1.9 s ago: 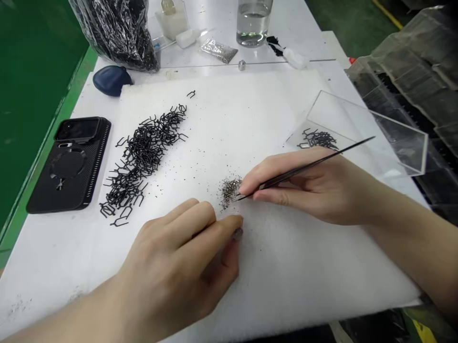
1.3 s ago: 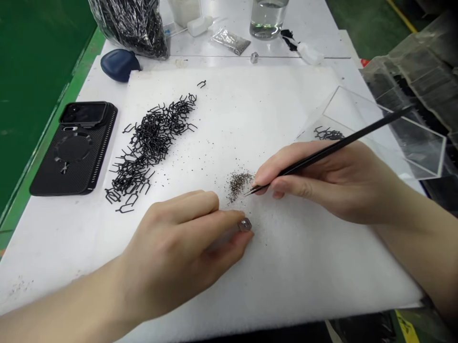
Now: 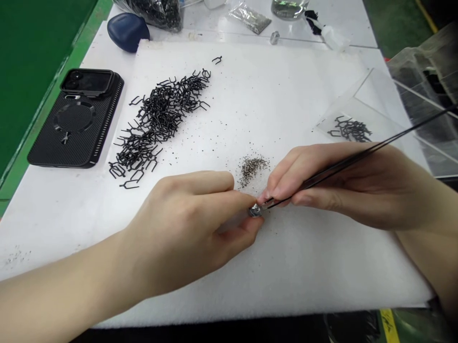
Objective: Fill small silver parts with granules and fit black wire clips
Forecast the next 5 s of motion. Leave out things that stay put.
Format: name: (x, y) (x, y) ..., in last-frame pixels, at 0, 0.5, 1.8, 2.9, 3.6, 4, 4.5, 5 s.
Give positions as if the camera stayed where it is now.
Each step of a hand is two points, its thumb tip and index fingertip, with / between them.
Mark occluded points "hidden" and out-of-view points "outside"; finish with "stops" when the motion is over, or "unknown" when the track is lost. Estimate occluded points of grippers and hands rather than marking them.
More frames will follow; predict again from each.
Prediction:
black tweezers: (360, 157) (355, 167) (356, 153) (319, 207) stops
small silver metal part: (255, 211) (255, 211) (255, 211) (252, 210) (254, 213) (251, 212) (245, 192) (244, 165)
black wire clip: hidden hidden hidden hidden hidden hidden (286, 141) (311, 121)
left hand: (249, 209)/(237, 216) (249, 210)/(239, 216) (249, 212)/(239, 219) (248, 212)/(250, 206) (251, 221)/(254, 209) (250, 224)/(258, 210) (248, 211)/(260, 189) (257, 182)/(253, 149)
right hand: (288, 204)/(276, 204) (290, 208)/(274, 206) (288, 198)/(278, 202) (324, 168)/(291, 166) (193, 110)/(196, 94) (186, 98)/(193, 91) (272, 168)/(299, 142) unknown

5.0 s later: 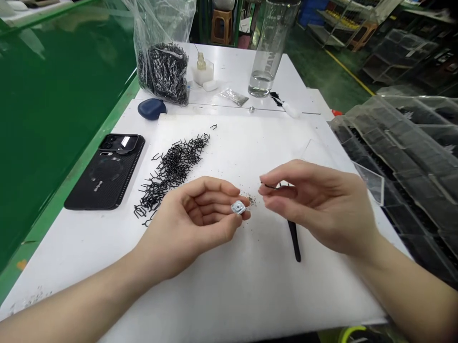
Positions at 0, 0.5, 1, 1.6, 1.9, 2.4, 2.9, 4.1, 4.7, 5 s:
small silver metal part: (238, 208) (239, 204) (243, 201) (243, 205) (243, 205) (244, 213) (243, 212) (246, 241) stops
black wire clip: (270, 186) (259, 201) (258, 200) (259, 205) (258, 206) (260, 215) (257, 215) (277, 185) (272, 192) (271, 192)
left hand: (247, 219)/(243, 198) (244, 213)/(246, 194) (248, 202)/(236, 180) (249, 216)/(247, 196) (248, 214)/(245, 195) (249, 226)/(244, 207) (250, 226)/(244, 207) (258, 248)/(263, 251) (259, 258)/(283, 205) (246, 250)/(278, 204)
right hand: (267, 205)/(266, 189) (265, 210)/(262, 198) (263, 208)/(264, 205) (260, 210)/(267, 209) (262, 209)/(265, 211) (260, 216)/(260, 199) (259, 217)/(259, 206) (276, 191)/(299, 160) (272, 195)/(290, 156) (268, 199)/(289, 154)

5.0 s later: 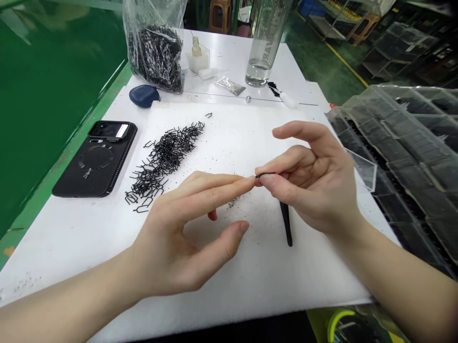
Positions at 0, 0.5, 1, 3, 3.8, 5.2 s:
black tweezers: (285, 212) (285, 212) (285, 212) (307, 133) (290, 167) (286, 178)
black wire clip: (262, 174) (264, 177) (274, 166) hidden hidden hidden
left hand: (236, 234)/(267, 182) (220, 204)/(270, 190) (227, 202)/(254, 163) (238, 225)/(238, 223) (235, 224)/(238, 224) (235, 218)/(234, 216)
right hand: (260, 183)/(280, 132) (262, 185)/(271, 145) (273, 169)/(290, 138) (280, 159)/(263, 170) (256, 190)/(250, 177) (258, 209)/(252, 204)

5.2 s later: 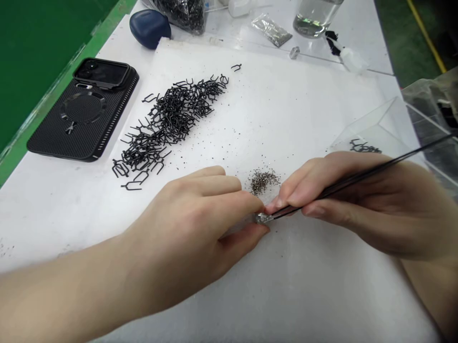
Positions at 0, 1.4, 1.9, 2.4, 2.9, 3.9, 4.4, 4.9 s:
black tweezers: (365, 175) (362, 172) (361, 167) (361, 172) (363, 172) (388, 145) (392, 145) (386, 146)
right hand: (297, 215)/(297, 210) (295, 207)/(294, 201) (296, 205)/(293, 202) (296, 210)/(295, 204) (299, 212)/(297, 205) (301, 183)/(301, 180) (299, 185)/(297, 183) (302, 184)/(300, 179)

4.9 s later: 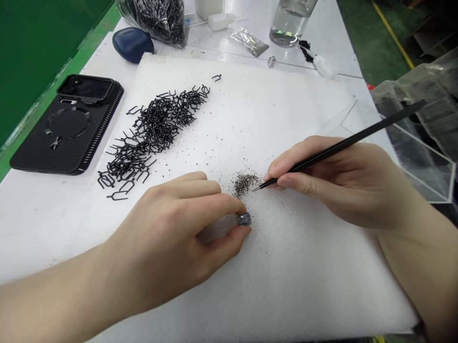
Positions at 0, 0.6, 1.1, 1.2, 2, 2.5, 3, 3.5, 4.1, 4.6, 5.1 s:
black tweezers: (340, 146) (331, 164) (324, 170) (324, 170) (335, 148) (332, 150) (335, 149) (331, 172) (324, 173) (323, 173) (368, 173)
left hand: (239, 220)/(243, 216) (238, 218)/(233, 225) (240, 222)/(239, 222) (239, 222)/(240, 221) (238, 219)/(242, 219) (240, 215)/(242, 216) (238, 220)/(241, 219) (240, 217)/(244, 216) (243, 223)/(247, 217) (241, 222)/(245, 219) (239, 219)/(243, 216)
right hand: (278, 183)/(275, 180) (275, 209)/(270, 206) (274, 212)/(268, 206) (276, 212)/(271, 205) (280, 180)/(280, 177) (277, 184)/(275, 182) (276, 181)/(276, 180) (271, 208)/(271, 204) (273, 208)/(272, 206) (275, 211)/(274, 208) (294, 198)/(303, 184)

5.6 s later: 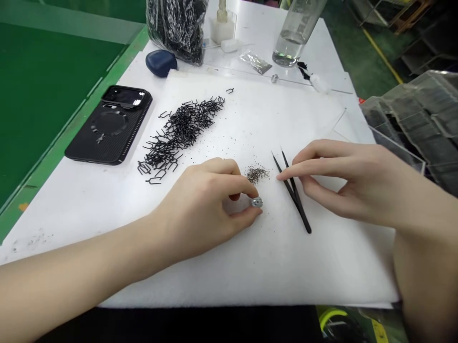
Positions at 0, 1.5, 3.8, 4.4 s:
small silver metal part: (256, 202) (253, 197) (264, 165) (263, 165)
left hand: (254, 205)/(257, 201) (252, 206)/(259, 197) (269, 179)/(269, 157) (265, 179)/(267, 157)
right hand: (306, 181)/(281, 183) (269, 123)/(266, 119) (285, 178)/(284, 168) (288, 168)/(284, 162)

